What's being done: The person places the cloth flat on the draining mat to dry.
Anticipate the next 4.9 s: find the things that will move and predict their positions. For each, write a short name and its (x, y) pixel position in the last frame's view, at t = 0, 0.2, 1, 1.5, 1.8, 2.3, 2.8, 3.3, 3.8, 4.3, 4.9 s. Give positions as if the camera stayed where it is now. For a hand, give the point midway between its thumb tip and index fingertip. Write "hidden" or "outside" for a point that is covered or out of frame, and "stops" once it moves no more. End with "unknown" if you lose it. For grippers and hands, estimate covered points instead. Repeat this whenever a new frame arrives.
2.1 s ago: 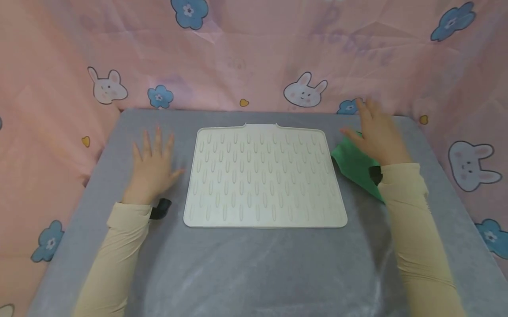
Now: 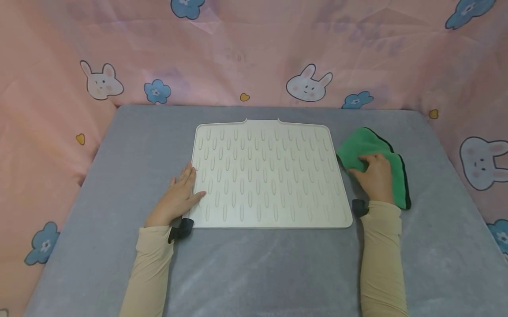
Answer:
green cloth with black trim: (373, 163) (374, 162) (367, 157) (362, 157) (355, 155) (349, 155) (337, 156) (330, 155) (314, 158) (284, 156) (263, 168)
right hand: (362, 164) (365, 163) (381, 149) (382, 145) (379, 143) (374, 143) (364, 143) (356, 144) (338, 146) (309, 142) (285, 154)

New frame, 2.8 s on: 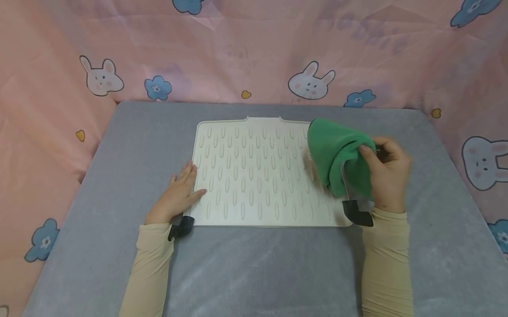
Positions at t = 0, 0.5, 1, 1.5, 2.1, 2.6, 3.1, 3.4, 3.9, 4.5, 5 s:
green cloth with black trim: (340, 155) (333, 154) (317, 157) (287, 155) (266, 167) (270, 177) (278, 178) (278, 178) (278, 178) (275, 173) (273, 173)
right hand: (367, 142) (359, 143) (341, 145) (312, 140) (287, 153) (294, 182) (307, 170) (315, 164) (307, 178) (315, 171) (318, 165)

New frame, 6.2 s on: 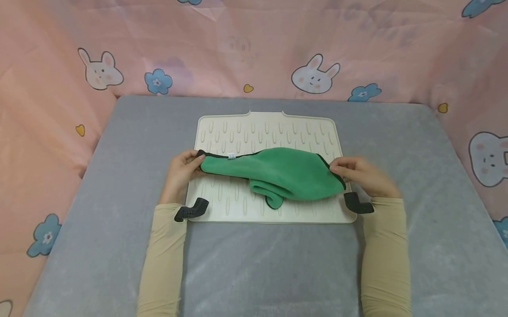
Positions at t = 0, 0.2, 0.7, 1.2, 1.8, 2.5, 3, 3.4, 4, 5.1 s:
green cloth with black trim: (279, 173) (279, 174) (278, 176) (277, 162) (276, 158) (270, 154) (270, 154) (270, 154) (270, 153) (268, 163)
left hand: (213, 156) (215, 157) (217, 165) (216, 143) (228, 147) (219, 130) (227, 141) (240, 178) (229, 174) (211, 182)
right hand: (334, 170) (324, 169) (318, 160) (321, 148) (327, 145) (329, 137) (330, 145) (333, 166) (336, 174) (342, 181)

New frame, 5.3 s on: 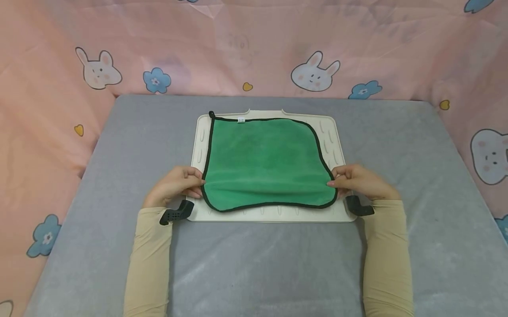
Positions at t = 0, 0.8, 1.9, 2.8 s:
left hand: (211, 183) (219, 193) (212, 191) (214, 190)
right hand: (339, 184) (326, 186) (330, 179) (323, 131)

